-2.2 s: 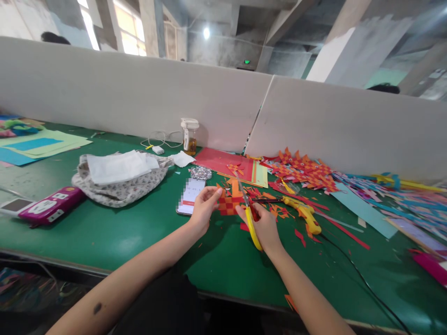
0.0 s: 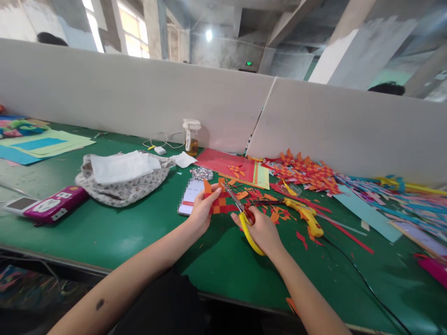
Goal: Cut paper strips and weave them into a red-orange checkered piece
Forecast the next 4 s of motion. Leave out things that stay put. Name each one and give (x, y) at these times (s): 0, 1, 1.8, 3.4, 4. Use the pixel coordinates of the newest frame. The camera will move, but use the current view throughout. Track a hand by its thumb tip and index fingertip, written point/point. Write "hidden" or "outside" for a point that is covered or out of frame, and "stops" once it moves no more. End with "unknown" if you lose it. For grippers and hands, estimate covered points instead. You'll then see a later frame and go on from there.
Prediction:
yellow-handled scissors: (244, 217) (245, 218) (256, 211) (267, 207) (261, 209)
red-orange woven paper piece: (220, 203) (223, 207) (225, 209) (228, 212) (235, 225)
left hand: (223, 190)/(222, 186) (228, 196)/(226, 194) (231, 197)/(227, 196) (232, 201)/(226, 195) (241, 214)/(235, 205)
right hand: (237, 216)/(246, 220) (236, 214)/(251, 222) (245, 206)/(258, 218) (248, 205)/(259, 208) (242, 210)/(254, 210)

